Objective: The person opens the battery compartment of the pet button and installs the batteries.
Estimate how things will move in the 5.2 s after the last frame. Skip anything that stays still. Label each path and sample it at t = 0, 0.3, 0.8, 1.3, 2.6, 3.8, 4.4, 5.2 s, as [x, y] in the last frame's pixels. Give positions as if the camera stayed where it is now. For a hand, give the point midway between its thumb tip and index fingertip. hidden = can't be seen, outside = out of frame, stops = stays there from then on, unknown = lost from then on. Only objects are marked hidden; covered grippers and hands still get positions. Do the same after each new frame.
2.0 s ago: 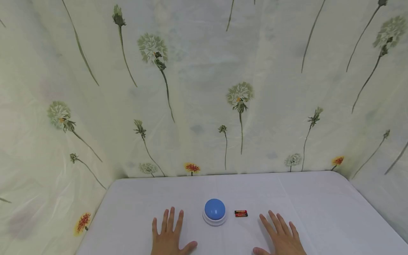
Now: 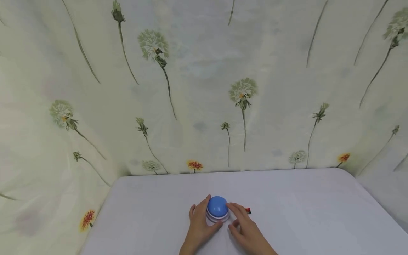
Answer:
left hand: [224, 206] [224, 206] [223, 206] [224, 207] [221, 212] [214, 206] [215, 206] [223, 213]
right hand: [235, 212] [231, 207] [225, 206] [225, 206] [225, 206] [226, 205] stops

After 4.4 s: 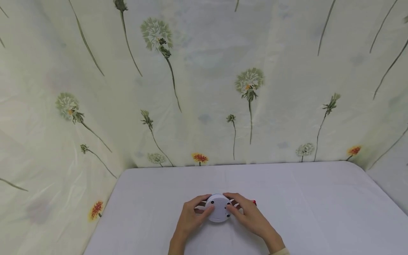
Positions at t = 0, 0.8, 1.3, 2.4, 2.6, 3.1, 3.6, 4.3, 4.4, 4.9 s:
left hand: [221, 198] [228, 206] stops
right hand: [232, 198] [233, 197] [234, 199] [229, 210] stops

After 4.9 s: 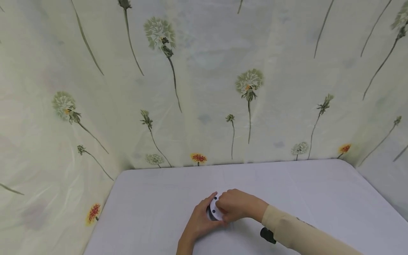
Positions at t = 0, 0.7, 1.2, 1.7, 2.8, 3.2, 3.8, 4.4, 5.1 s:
white battery cover: hidden hidden hidden hidden [218, 211] [219, 211] [221, 213] [226, 217] [232, 223]
right hand: [232, 211] [231, 212] [231, 212] [229, 212] [232, 211] [232, 211] [234, 216] [238, 220] [244, 225]

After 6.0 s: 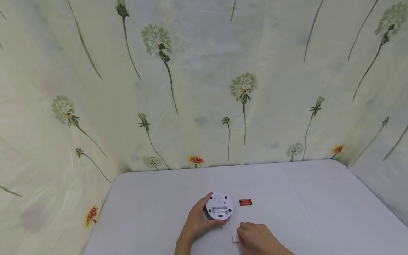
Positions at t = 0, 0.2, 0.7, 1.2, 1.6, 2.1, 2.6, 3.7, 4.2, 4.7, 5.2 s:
red and black battery: [246, 204] [246, 204] [246, 204] [246, 204] [246, 204] [246, 204] [246, 202] [247, 201] [243, 200] [237, 202] [232, 204]
right hand: [248, 238] [248, 239] [248, 241] [256, 212] [257, 200] [255, 203] [255, 202] [256, 201] [252, 199] [246, 201] [240, 203]

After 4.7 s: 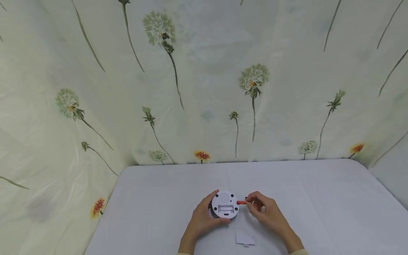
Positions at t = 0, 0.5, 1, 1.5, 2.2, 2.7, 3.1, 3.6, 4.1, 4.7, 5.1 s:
red and black battery: [243, 203] [238, 205] [234, 207] [232, 207] [228, 207] stops
right hand: [253, 200] [246, 202] [243, 204] [242, 204] [238, 204] stops

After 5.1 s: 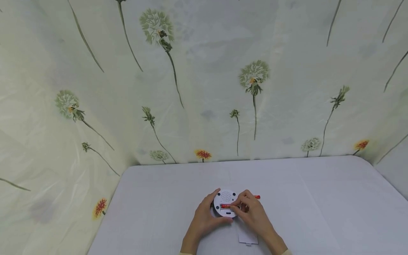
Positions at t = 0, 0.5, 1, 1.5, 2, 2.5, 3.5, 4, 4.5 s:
red and black battery: [256, 197] [256, 197] [256, 197] [256, 197] [256, 197] [254, 199] [251, 197] [240, 201] [232, 205]
right hand: [238, 204] [238, 204] [239, 204] [263, 190] [261, 193] [258, 197] [256, 195] [245, 198] [237, 203]

